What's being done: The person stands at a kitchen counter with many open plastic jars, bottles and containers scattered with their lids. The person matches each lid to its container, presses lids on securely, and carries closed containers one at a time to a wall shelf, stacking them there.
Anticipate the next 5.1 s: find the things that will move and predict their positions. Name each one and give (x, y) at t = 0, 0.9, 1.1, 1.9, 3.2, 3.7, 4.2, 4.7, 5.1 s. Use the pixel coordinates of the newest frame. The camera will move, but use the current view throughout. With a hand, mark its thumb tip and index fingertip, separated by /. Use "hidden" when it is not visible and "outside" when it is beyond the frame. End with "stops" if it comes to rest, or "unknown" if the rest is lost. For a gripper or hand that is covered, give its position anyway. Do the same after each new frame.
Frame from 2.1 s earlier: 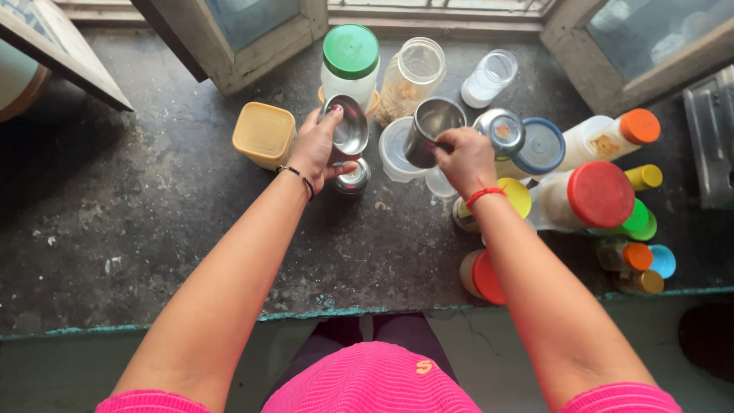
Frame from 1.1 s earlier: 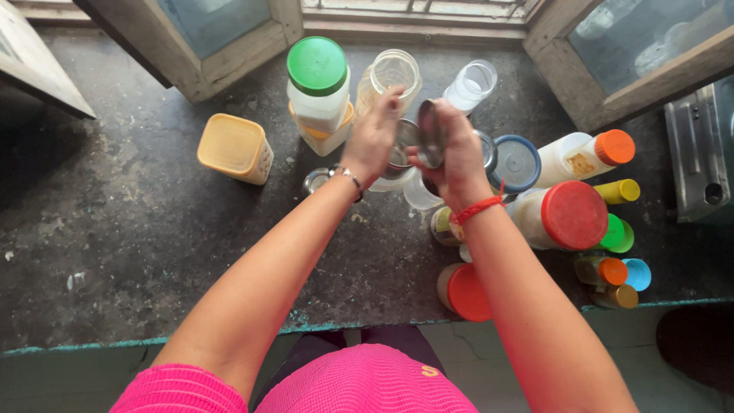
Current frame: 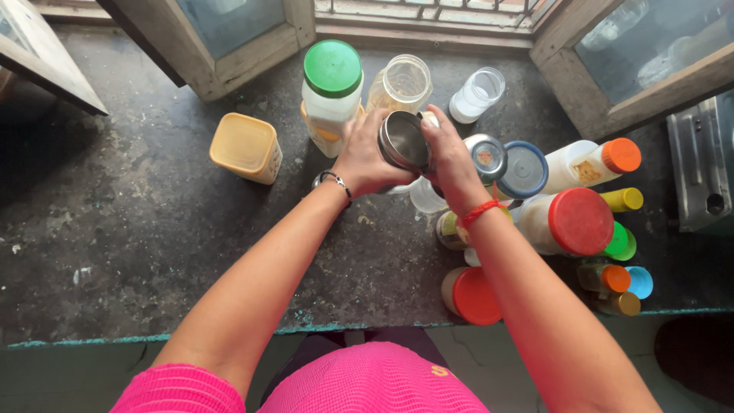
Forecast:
steel canister: (398, 142) (393, 162) (395, 165) (402, 172) (249, 156) (230, 131) stops
steel canister lid: (428, 128) (416, 169) (418, 175) (425, 179) (242, 134) (216, 114) stops
left hand: (414, 173)/(396, 111) (398, 201)/(416, 135) (400, 200)/(422, 135) (403, 204)/(424, 137) (277, 154)/(220, 110) (249, 142)/(198, 92) (267, 134)/(211, 83) (410, 173)/(411, 162) (550, 254)/(559, 240)
right hand: (428, 124)/(428, 107) (414, 197)/(414, 135) (415, 205)/(410, 138) (420, 212)/(421, 141) (337, 127)/(345, 123) (378, 113)/(381, 117) (379, 115)/(385, 117) (430, 139)/(430, 139) (604, 234)/(594, 235)

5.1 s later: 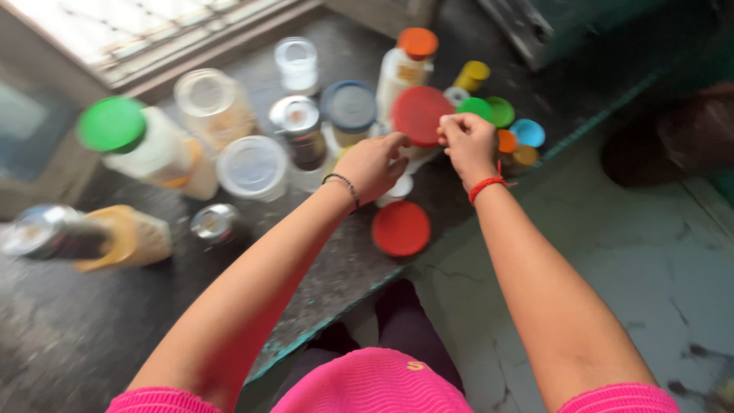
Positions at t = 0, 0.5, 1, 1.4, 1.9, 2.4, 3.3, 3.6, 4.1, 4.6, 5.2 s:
light blue lid: (528, 133) (528, 133) (517, 145) (523, 125) (546, 30) (376, 54) (267, 38) (258, 43) (235, 48) (234, 27) (176, 42)
clear jar of white powder: (297, 67) (297, 67) (297, 67) (297, 67) (297, 67) (297, 67) hidden hidden (309, 78) (298, 54) (218, 37)
left hand: (406, 161)/(407, 146) (508, 118)/(508, 93) (484, 111)/(473, 102) (486, 110)/(474, 100) (488, 78)/(477, 50) (374, 54)/(368, 60) (255, 46)/outside (273, 74)/(245, 29) (255, 69)/(213, 37) (258, 44)/(218, 24) (148, 31)/(204, 29)
right hand: (445, 117)/(441, 123) (567, 119)/(564, 126) (506, 119)/(507, 133) (502, 129)/(512, 148) (544, 32)/(560, 29) (402, 31)/(392, 26) (253, 48)/(279, 31) (254, 48)/(260, 39) (317, 101)/(318, 87) (295, 59)/(318, 58) (201, 42)/(234, 7)

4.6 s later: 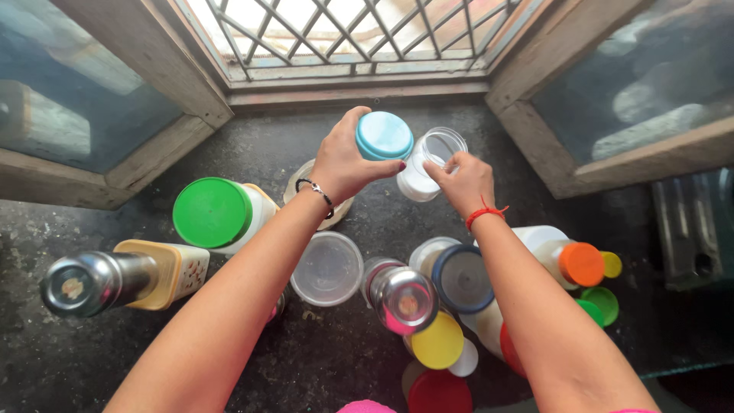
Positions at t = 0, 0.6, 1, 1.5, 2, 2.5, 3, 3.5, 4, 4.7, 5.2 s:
light blue lid: (384, 135) (312, 259) (291, 343) (309, 348) (313, 373) (310, 379) (314, 368) (321, 340) (292, 412) (300, 312) (330, 277)
clear jar of white powder: (431, 164) (374, 275) (352, 323) (349, 341) (347, 346) (338, 364) (341, 356) (336, 356) outside (304, 338) (330, 299)
left hand: (400, 166)/(369, 114) (298, 234)/(358, 186) (285, 315)/(335, 261) (330, 334)/(328, 256) (350, 329)/(326, 277) (301, 385)/(363, 280) (337, 379)/(344, 241) (369, 323)/(334, 243) (344, 362)/(344, 324) (328, 321)/(318, 254) (347, 292)/(346, 236)
right hand: (425, 168)/(449, 175) (352, 261)/(412, 214) (327, 340)/(386, 256) (323, 346)/(378, 269) (321, 349)/(374, 274) (321, 367)/(357, 290) (325, 361)/(359, 285) (319, 361)/(361, 289) (295, 404)/(323, 311) (340, 321)/(351, 254) (416, 268)/(422, 246)

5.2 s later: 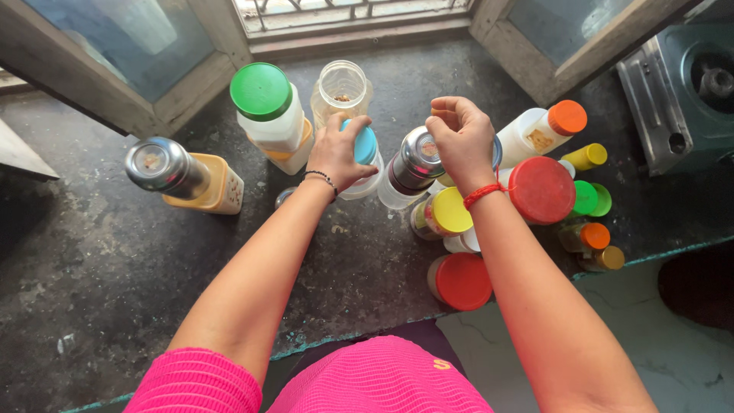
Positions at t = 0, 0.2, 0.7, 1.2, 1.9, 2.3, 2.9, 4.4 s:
light green lid: (601, 200) (601, 200) (601, 200) (601, 200) (601, 200) (588, 198) (610, 190) (376, 60)
left hand: (372, 173)/(367, 120) (376, 170)/(372, 118) (387, 151)/(375, 95) (533, 165)/(541, 106) (624, 178)/(640, 142) (605, 180)/(601, 155) (593, 181)/(588, 157) (370, 68)/(379, 63)
right hand: (431, 117)/(434, 102) (437, 118)/(438, 105) (450, 129)/(452, 118) (584, 158)/(583, 151) (594, 201)/(589, 199) (564, 220)/(553, 211) (571, 202)/(577, 200) (363, 83)/(376, 31)

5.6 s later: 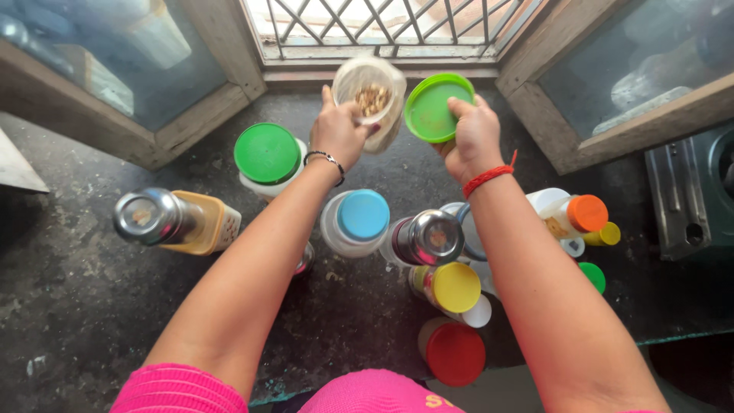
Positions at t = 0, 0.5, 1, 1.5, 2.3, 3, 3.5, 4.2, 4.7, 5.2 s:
light green lid: (439, 108) (440, 146) (485, 281) (484, 377) (458, 380) (388, 319) (370, 320) (366, 328) (371, 330) (374, 320)
clear jar of brown grains: (369, 101) (312, 143) (370, 362) (379, 389) (366, 327) (362, 331) (350, 345) (354, 346) (351, 359) (355, 342)
left hand: (378, 126)/(362, 117) (335, 156)/(300, 151) (378, 335)/(334, 308) (383, 382)/(365, 361) (366, 341)/(363, 323) (372, 354)/(340, 280) (365, 354)/(359, 291) (360, 353)/(363, 278) (358, 350)/(378, 290) (369, 332)/(374, 271)
right hand: (453, 99)/(449, 89) (463, 139)/(458, 115) (511, 280)/(504, 255) (508, 368)/(498, 351) (480, 368)/(475, 366) (390, 328)/(384, 297) (353, 345)/(377, 296) (360, 361)/(359, 296) (367, 353)/(351, 298) (356, 341)/(366, 284)

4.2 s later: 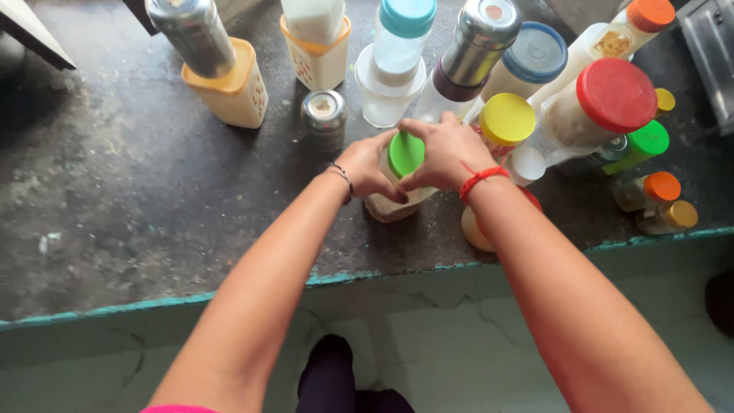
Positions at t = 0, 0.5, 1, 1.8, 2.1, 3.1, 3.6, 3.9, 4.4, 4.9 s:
light green lid: (412, 154) (418, 146) (422, 134) (419, 139) (423, 128) (408, 149) (408, 158) (414, 156) (405, 154) (405, 159)
left hand: (403, 201)/(402, 128) (403, 187)/(421, 124) (414, 167)/(415, 105) (409, 168)/(420, 106) (411, 169)/(425, 115) (399, 199)/(401, 123) (400, 209)/(396, 131) stops
right hand: (406, 194)/(402, 124) (414, 179)/(395, 120) (402, 160)/(411, 100) (401, 163)/(394, 106) (383, 138)/(421, 93) (387, 168)/(425, 139) (402, 192)/(402, 139) (407, 204)/(404, 115) (410, 196)/(408, 134) (412, 194)/(398, 135)

